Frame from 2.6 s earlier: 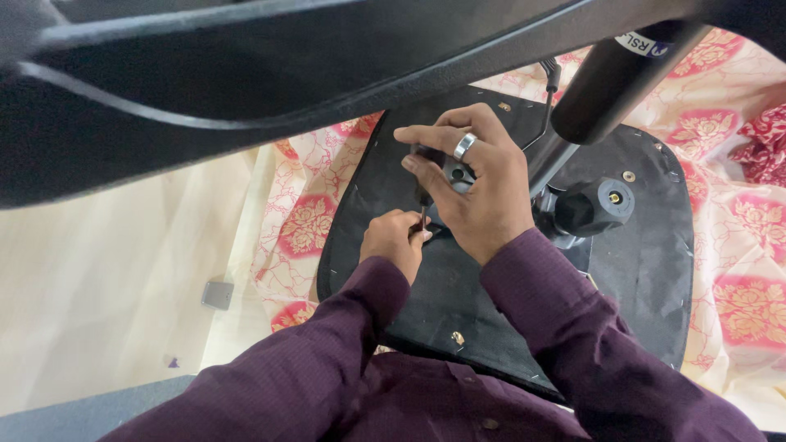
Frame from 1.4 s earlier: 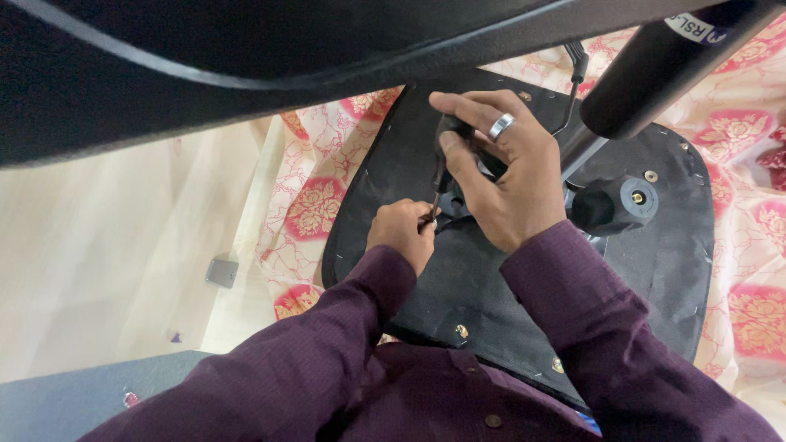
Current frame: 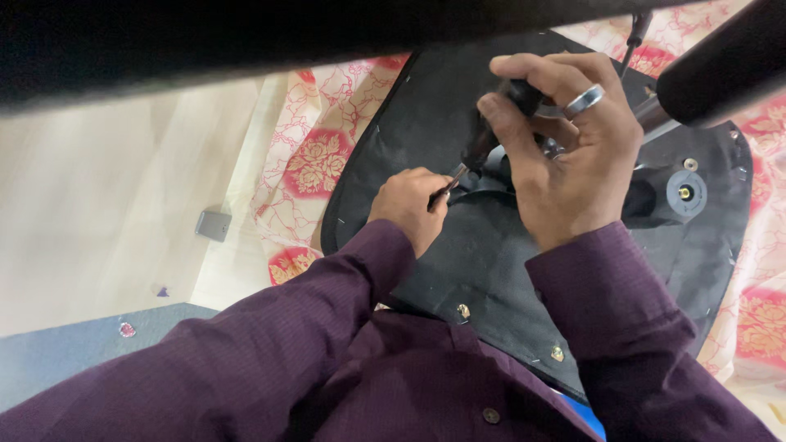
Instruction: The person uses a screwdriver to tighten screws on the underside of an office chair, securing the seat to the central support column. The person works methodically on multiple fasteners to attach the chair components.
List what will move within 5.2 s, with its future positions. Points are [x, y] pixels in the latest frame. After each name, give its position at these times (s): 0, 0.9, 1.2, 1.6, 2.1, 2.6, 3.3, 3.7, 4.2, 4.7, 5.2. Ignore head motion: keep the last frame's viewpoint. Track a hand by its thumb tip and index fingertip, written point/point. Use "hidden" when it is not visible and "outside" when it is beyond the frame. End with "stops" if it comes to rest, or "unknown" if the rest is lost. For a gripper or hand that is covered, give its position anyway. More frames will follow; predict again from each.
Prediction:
black-handled screwdriver: [484, 141] [458, 144] [457, 135] [461, 139] [460, 140] [454, 140] [457, 141] [454, 142] [463, 140] [459, 150] [453, 150]
left hand: [446, 193]/[451, 182] [444, 195]/[456, 186] [446, 191]/[455, 178] [444, 194]/[454, 179] [439, 199]/[452, 187] [438, 201]/[448, 189] [438, 201]/[448, 190] [435, 200]/[449, 190] [429, 203]/[444, 189] [441, 217]/[443, 190] [437, 214]/[443, 188]
right hand: [484, 101]/[497, 65] [445, 134]/[450, 94] [467, 107]/[470, 87] [474, 116]/[465, 75] [455, 111]/[451, 94] [471, 127]/[444, 95] [465, 114]/[464, 73] [448, 116]/[447, 67] [474, 121]/[473, 62] [455, 133]/[457, 81] [452, 134]/[442, 75]

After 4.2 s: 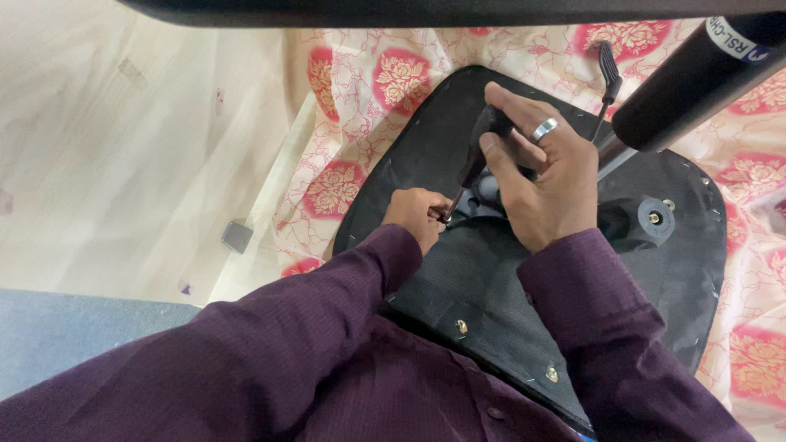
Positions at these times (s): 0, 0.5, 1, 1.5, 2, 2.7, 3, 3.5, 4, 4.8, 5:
left hand: [439, 221]/[453, 208] [449, 234]/[452, 210] [446, 232]/[452, 208] [444, 231]/[450, 208] [445, 231]/[450, 209] [447, 231]/[452, 209] [455, 219]/[453, 208] [457, 215]/[456, 206] [463, 214]/[456, 211] [461, 208]/[461, 202] [470, 208]/[461, 208]
right hand: [487, 139]/[488, 89] [470, 148]/[474, 105] [467, 149]/[461, 99] [480, 141]/[493, 97] [489, 141]/[495, 98] [466, 147]/[463, 103] [474, 142]/[466, 97] [462, 139]/[465, 104] [486, 131]/[486, 96] [496, 133]/[497, 95] [496, 132]/[498, 99]

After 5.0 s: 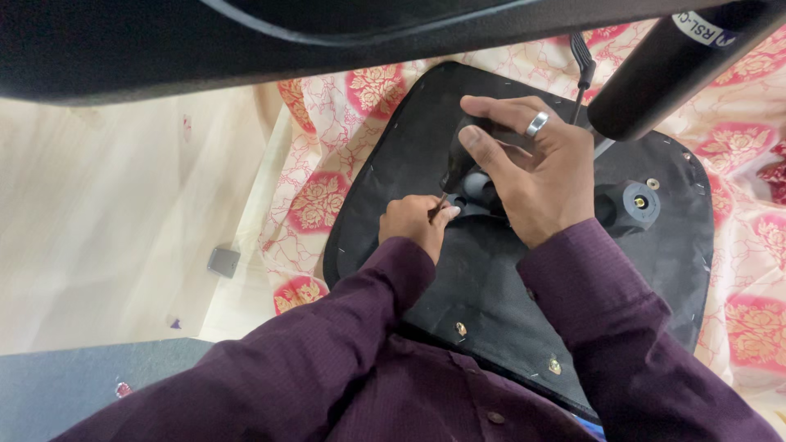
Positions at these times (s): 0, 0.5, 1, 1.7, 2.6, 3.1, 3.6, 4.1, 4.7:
black-handled screwdriver: [457, 166] [457, 159] [460, 164] [453, 166] [448, 168] [455, 178] [450, 176] [441, 173] [446, 177]
left hand: [453, 210]/[444, 211] [448, 207]/[442, 209] [452, 213]/[443, 212] [443, 219]/[438, 213] [441, 215]/[433, 217] [429, 226]/[432, 216] [433, 227]/[435, 216] [434, 224]/[434, 215] [438, 221]/[434, 217]
right hand: [468, 137]/[467, 103] [477, 131]/[470, 100] [477, 134]/[472, 112] [458, 151]/[458, 115] [466, 150]/[451, 125] [466, 156]/[461, 135] [455, 160]/[451, 121] [448, 163]/[439, 118] [449, 149]/[444, 130]

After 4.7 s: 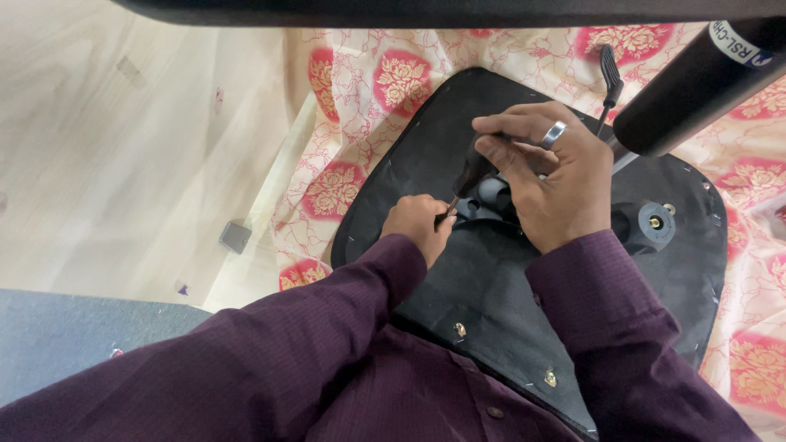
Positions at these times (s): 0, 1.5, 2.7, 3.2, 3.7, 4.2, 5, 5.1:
left hand: [454, 216]/[451, 213] [447, 232]/[449, 201] stops
right hand: [480, 140]/[478, 120] [493, 146]/[512, 104] [491, 136]/[506, 89] [469, 154]/[474, 108] [477, 148]/[487, 104] [462, 150]/[488, 111] [466, 148]/[495, 109] [463, 149]/[498, 113]

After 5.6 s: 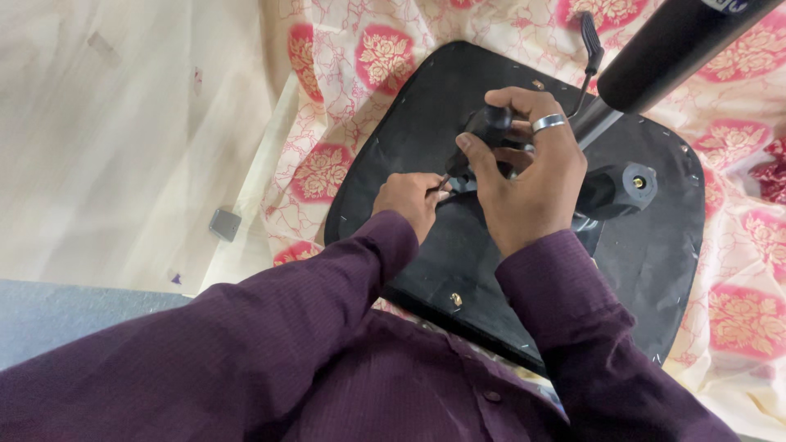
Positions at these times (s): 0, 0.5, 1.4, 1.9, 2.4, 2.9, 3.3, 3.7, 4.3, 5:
black-handled screwdriver: [463, 156] [476, 139] [449, 119] [464, 132] [484, 153] [520, 127] [519, 139] [530, 135] [478, 149] [454, 145]
silver screw: hidden hidden hidden [500, 251] [501, 252] [503, 254] [503, 254] [503, 254] [503, 254] [482, 202]
left hand: [442, 192]/[446, 187] [451, 190]/[455, 184] [450, 193]/[446, 189] [459, 200]/[457, 200] [458, 183]/[461, 194] [488, 170]/[480, 170] [507, 155]/[491, 161] [525, 150]/[502, 160] [485, 191]/[492, 204] [455, 194]/[453, 203]
right hand: [460, 136]/[490, 97] [642, 217]/[672, 217] [617, 240]/[615, 233] [500, 253]/[507, 248] [482, 188]/[460, 212] [496, 158]/[479, 158] [485, 148]/[465, 140] [499, 167]/[486, 151] [532, 214]/[531, 214] [499, 207]/[492, 195]

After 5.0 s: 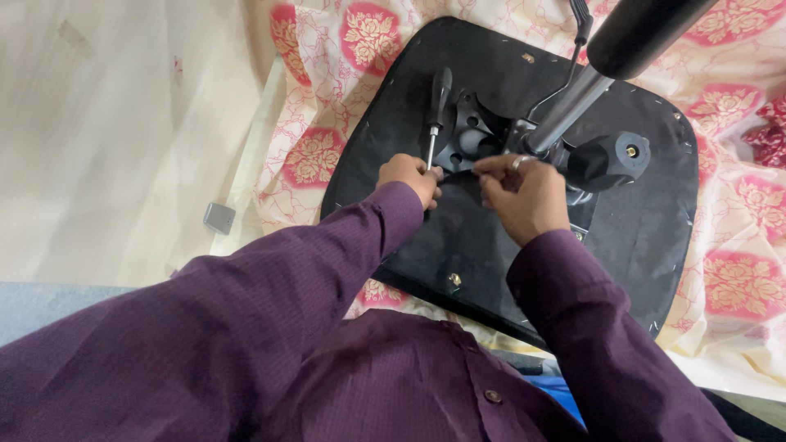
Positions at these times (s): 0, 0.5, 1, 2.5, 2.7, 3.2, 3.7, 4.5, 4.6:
black-handled screwdriver: [436, 119] [432, 91] [436, 75] [443, 70] [444, 73] [444, 74] [471, 58] [482, 26] [482, 24]
silver screw: [464, 173] [449, 80] [467, 94] [463, 84] [457, 84] [461, 84] [467, 88] stops
left hand: [439, 169]/[438, 180] [434, 140]/[430, 145] [432, 128]/[431, 130] [431, 132]/[430, 132] [431, 134]/[429, 133] [432, 131]/[430, 132] [440, 133]/[437, 122] [460, 171]/[436, 86] [459, 174]/[436, 86]
right hand: [483, 179]/[475, 167] [464, 86]/[463, 72] [481, 85]/[481, 70] [473, 81]/[470, 69] [466, 80]/[474, 73] [462, 95]/[479, 65] [484, 8]/outside outside outside

